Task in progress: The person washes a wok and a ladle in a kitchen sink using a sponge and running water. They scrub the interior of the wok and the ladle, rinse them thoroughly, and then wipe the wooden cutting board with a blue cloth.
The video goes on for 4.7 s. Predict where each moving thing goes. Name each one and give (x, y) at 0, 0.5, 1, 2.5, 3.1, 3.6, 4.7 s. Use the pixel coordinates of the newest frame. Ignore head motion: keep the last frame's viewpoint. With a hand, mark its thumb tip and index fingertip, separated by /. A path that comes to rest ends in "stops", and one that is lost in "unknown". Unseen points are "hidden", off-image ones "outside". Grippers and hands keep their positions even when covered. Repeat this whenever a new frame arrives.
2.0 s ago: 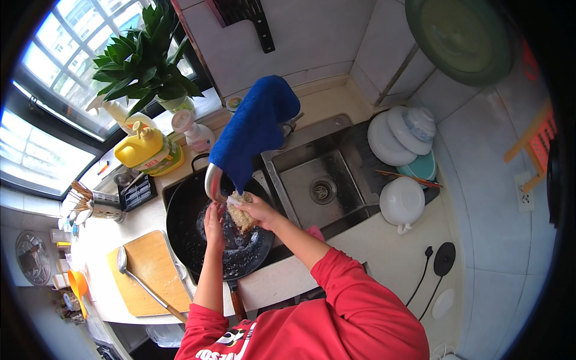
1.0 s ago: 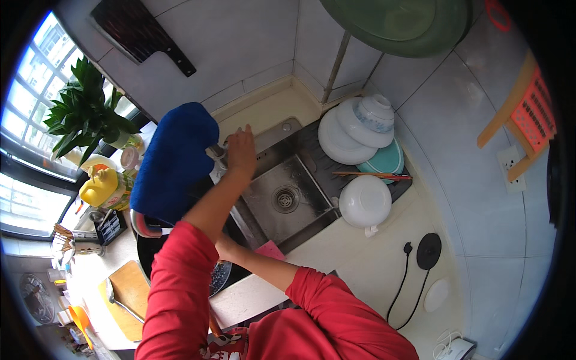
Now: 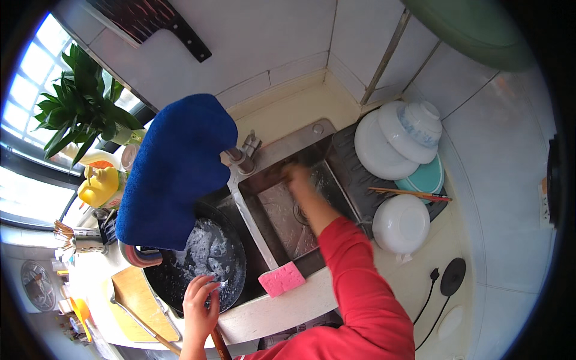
tan loofah scrubber: (290, 172) (301, 163) (257, 199) (337, 214) (282, 221) (288, 202) (330, 207)
left hand: (216, 293)/(218, 286) (205, 299)/(206, 293) (215, 301)/(216, 294) (216, 316)/(217, 310) (219, 316)/(219, 308) (221, 314)/(222, 307) (217, 322)/(217, 315)
right hand: (286, 165)/(283, 169) (299, 159)/(297, 162) (247, 191)/(250, 191) (338, 216)/(340, 213) (281, 226)/(277, 221) (290, 212)/(290, 208) (333, 201)/(335, 198)

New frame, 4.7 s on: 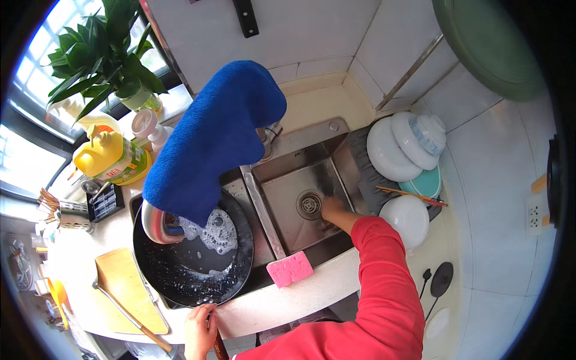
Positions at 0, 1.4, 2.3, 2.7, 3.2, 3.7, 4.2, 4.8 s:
tan loofah scrubber: (325, 205) (224, 246) (228, 217) (219, 215) (221, 212) (232, 216) (232, 215) (221, 224)
left hand: (218, 316)/(217, 308) (204, 226)/(220, 225) (214, 208)/(221, 202) (207, 212)/(218, 202) (207, 207)/(214, 198) (220, 197)/(231, 200) (204, 208)/(213, 203) (199, 257)/(200, 252)
right hand: (328, 200)/(330, 197) (262, 174)/(265, 168) (221, 216)/(222, 205) (207, 217)/(210, 203) (212, 217)/(219, 197) (223, 228)/(220, 205) (222, 208)/(227, 205) (207, 214)/(208, 210)

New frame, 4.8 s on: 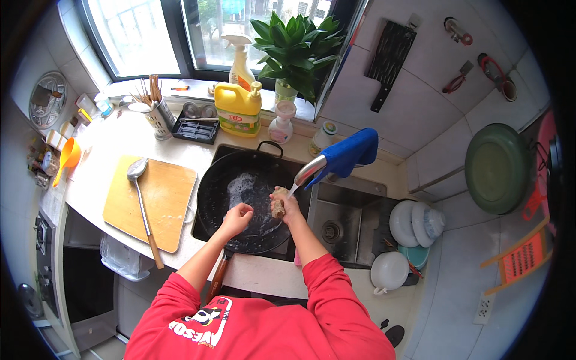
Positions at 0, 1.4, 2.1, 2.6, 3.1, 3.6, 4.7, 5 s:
tan loofah scrubber: (279, 202) (322, 231) (343, 216) (339, 215) (347, 209) (351, 189) (349, 196) (349, 196)
black wok with wooden handle: (248, 202) (249, 202) (245, 200) (243, 194) (242, 192) (240, 191) (254, 209) (266, 218)
left hand: (251, 213)/(252, 211) (219, 270)/(227, 280) (226, 284)/(222, 283) (229, 286)/(224, 280) (229, 286)/(224, 280) (230, 285)/(225, 277) (217, 298)/(217, 294) (212, 297)/(216, 295)
right hand: (276, 190)/(276, 189) (317, 236)/(326, 222) (351, 209)/(347, 205) (341, 211)/(341, 205) (352, 198)/(351, 195) (362, 166)/(362, 169) (222, 277)/(208, 272) (214, 279)/(204, 280)

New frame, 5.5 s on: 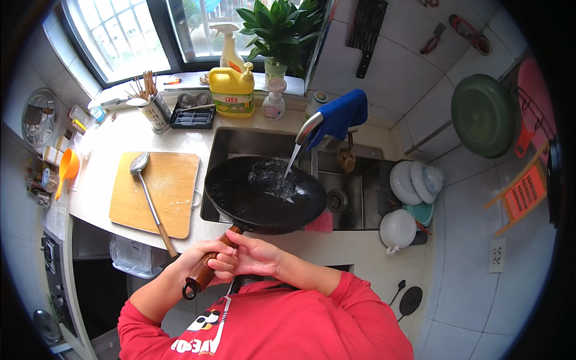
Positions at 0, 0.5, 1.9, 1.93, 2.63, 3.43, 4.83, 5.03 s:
black wok with wooden handle: (265, 194) (251, 181) (271, 188) (269, 187) (262, 176) stops
left hand: (230, 250)/(224, 249) (237, 266)/(232, 265) (221, 275)/(228, 269) (222, 275)/(228, 269) (236, 261)/(236, 257) (235, 258)/(222, 251) (241, 278)/(241, 262) (244, 276)/(242, 273)
right hand: (231, 231)/(216, 244) (225, 240)/(215, 245) (220, 251)/(211, 253) (219, 250)/(210, 252) (228, 240)/(223, 245) (354, 165)/(352, 166) (225, 261)/(222, 262) (228, 260)/(226, 262)

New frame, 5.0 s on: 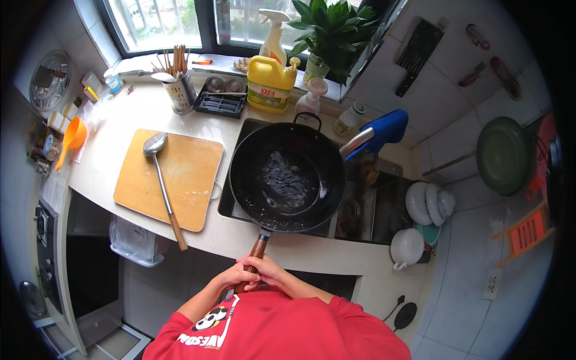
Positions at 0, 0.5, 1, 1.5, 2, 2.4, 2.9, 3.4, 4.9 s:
black wok with wooden handle: (288, 177) (284, 180) (278, 170) (266, 178) (274, 171) (263, 172) (275, 171) (287, 175) (294, 171)
left hand: (259, 278)/(257, 274) (263, 286)/(260, 270) (261, 277)/(258, 273) (257, 286)/(254, 266) (261, 282)/(258, 259) (258, 281)/(256, 263) (256, 287)/(243, 262) (266, 286)/(262, 276) (250, 260)/(239, 255)
right hand: (244, 259)/(240, 261) (246, 267)/(243, 267) (245, 258)/(239, 259) (240, 268)/(238, 267) (243, 264)/(242, 262) (242, 264)/(239, 262) (254, 277)/(252, 270) (248, 268)/(246, 267) (384, 162)/(381, 167)

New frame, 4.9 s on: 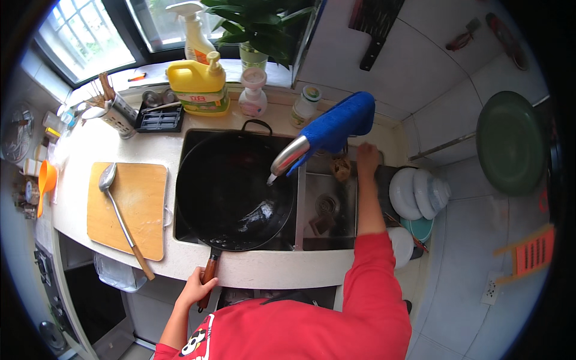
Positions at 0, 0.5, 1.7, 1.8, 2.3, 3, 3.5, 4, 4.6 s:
blue cloth: (337, 124) (337, 124) (337, 124) (337, 124) (337, 124) (225, 209) (206, 239) (222, 279) (357, 237)
left hand: (217, 280)/(207, 274) (215, 280)/(206, 275) (204, 274)/(203, 276) (205, 274)/(204, 275) (206, 272)/(202, 271) (206, 271)/(203, 270) (209, 263)/(201, 253) (203, 271)/(205, 262) (203, 283)/(199, 280)
right hand: (362, 150)/(360, 156) (315, 222)/(324, 220) (273, 166)/(276, 174) (273, 167)/(274, 174) (310, 158)/(308, 153) (275, 189)/(269, 158) (218, 230)/(218, 207) (235, 273)/(233, 245) (367, 229)/(374, 227)

